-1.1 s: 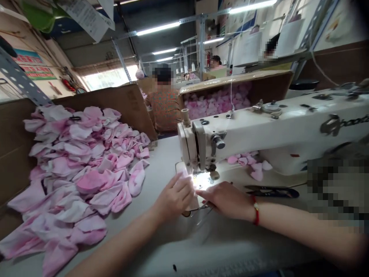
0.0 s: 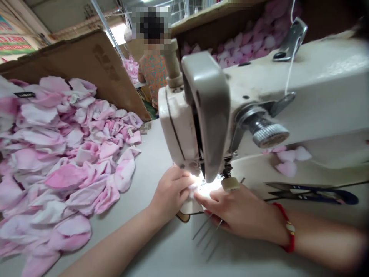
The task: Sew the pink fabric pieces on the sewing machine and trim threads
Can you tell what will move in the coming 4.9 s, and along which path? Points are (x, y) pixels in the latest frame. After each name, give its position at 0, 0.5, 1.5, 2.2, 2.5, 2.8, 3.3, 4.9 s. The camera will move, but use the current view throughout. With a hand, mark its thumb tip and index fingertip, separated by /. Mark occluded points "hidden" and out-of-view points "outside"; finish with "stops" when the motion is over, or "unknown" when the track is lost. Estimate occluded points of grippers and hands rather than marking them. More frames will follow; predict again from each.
pink fabric piece: (194, 189) (193, 189) (185, 173) (194, 190) (193, 185) (186, 175) (181, 186) (190, 180)
metal tweezers: (212, 224) (211, 220) hidden (216, 214) (224, 210) (230, 207) (245, 200) (220, 177)
small pink fabric tip: hidden hidden hidden hidden hidden hidden (217, 200) (206, 189)
left hand: (189, 183)/(196, 184) (194, 188)/(201, 185) (193, 188)/(200, 183) (191, 185)/(198, 183) (189, 187)/(197, 188) (192, 188)/(200, 185) (191, 210)/(201, 199) (187, 187)/(194, 185)
right hand: (214, 209)/(197, 196) (215, 201)/(198, 191) (225, 173)/(231, 181) (218, 204)/(209, 198) (238, 168)/(238, 173) (265, 143)/(266, 148) (288, 219)/(255, 198) (227, 176)/(235, 180)

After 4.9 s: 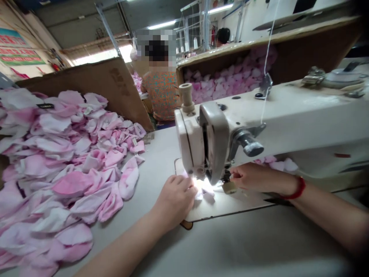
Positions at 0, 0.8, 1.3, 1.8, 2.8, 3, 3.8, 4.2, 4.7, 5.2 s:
pink fabric piece: (193, 187) (194, 186) (197, 191) (197, 191) (185, 178) (186, 178) (188, 177) (188, 177) (186, 176) (185, 172)
metal tweezers: (220, 185) hidden hidden hidden hidden (213, 188) (213, 188) (213, 188) (214, 188) (210, 189)
left hand: (191, 194)/(197, 192) (194, 191)/(202, 191) (193, 187)/(199, 191) (191, 188)/(199, 190) (197, 192)/(202, 190) (198, 191)/(201, 189) (199, 192)/(202, 192) (199, 189)/(202, 190) (199, 195)/(204, 189) (196, 190)/(198, 189)

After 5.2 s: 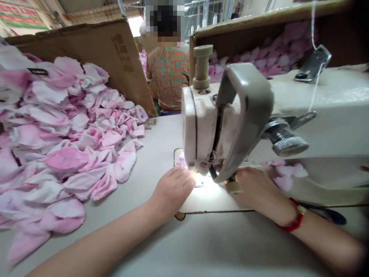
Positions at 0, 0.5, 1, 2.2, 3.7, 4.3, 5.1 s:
pink fabric piece: (183, 163) (185, 163) (186, 177) (192, 187) (184, 175) (194, 183) (185, 172)
metal tweezers: (207, 184) (202, 185) (198, 186) (201, 219) hidden (196, 223) (207, 218)
left hand: (193, 183)/(194, 182) (191, 182)/(194, 181) (180, 171)/(186, 173) (191, 187)/(196, 188) (186, 167)/(186, 169) (197, 193)/(202, 189) (196, 190)/(198, 187)
right hand: (223, 177)/(228, 184) (224, 181)/(225, 184) (209, 187)/(208, 186) (208, 202)/(196, 190) (191, 186)/(188, 185) (206, 206)/(198, 205) (211, 203)/(196, 192)

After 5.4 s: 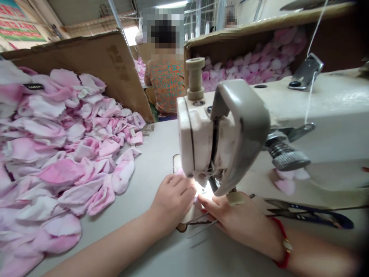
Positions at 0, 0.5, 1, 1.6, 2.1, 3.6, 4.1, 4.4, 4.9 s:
pink fabric piece: (189, 183) (184, 179) (184, 176) (183, 175) (192, 185) (191, 184) (188, 181) (189, 180) (184, 180)
metal tweezers: (206, 225) hidden hidden hidden hidden (211, 191) (212, 191) hidden hidden
left hand: (191, 193)/(196, 194) (193, 192)/(196, 192) (192, 198)/(197, 190) (190, 191)/(192, 193) (189, 190)/(193, 192) (193, 196)/(199, 194) (192, 199)/(200, 193) (191, 197)/(197, 191) (193, 202)/(198, 194)
right hand: (210, 207)/(198, 201) (223, 199)/(227, 206) (223, 184)/(236, 197) (227, 182)/(233, 194) (228, 183)/(228, 187) (227, 191)/(230, 199) (226, 191)/(231, 199) (227, 189)/(229, 194) (226, 190)/(231, 199)

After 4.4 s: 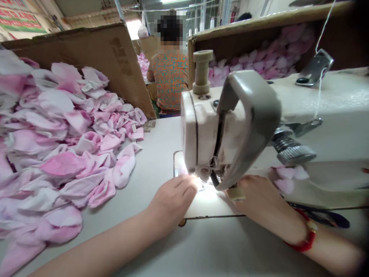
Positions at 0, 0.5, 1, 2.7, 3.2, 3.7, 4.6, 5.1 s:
right hand: (227, 186)/(228, 191) (225, 187)/(230, 195) (224, 185)/(225, 188) (219, 213)/(217, 199) unknown

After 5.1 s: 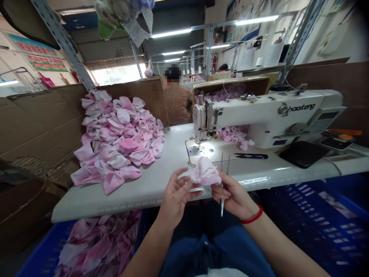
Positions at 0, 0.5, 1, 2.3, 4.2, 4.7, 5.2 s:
pink fabric piece: (204, 173) (202, 178) (200, 180) (207, 193) (201, 170) (200, 172) (199, 174)
metal tweezers: (224, 185) (218, 199) (222, 196) (247, 221) (203, 170) (203, 165) (204, 159)
left hand: (193, 182)/(188, 170) (192, 181)/(190, 181) (190, 176)/(187, 182) (189, 188)/(191, 189) (198, 177)/(199, 169) unknown
right hand: (216, 171)/(215, 178) (207, 185)/(213, 194) (211, 184)/(210, 188) (228, 195)/(223, 185) (207, 181)/(204, 161) unknown

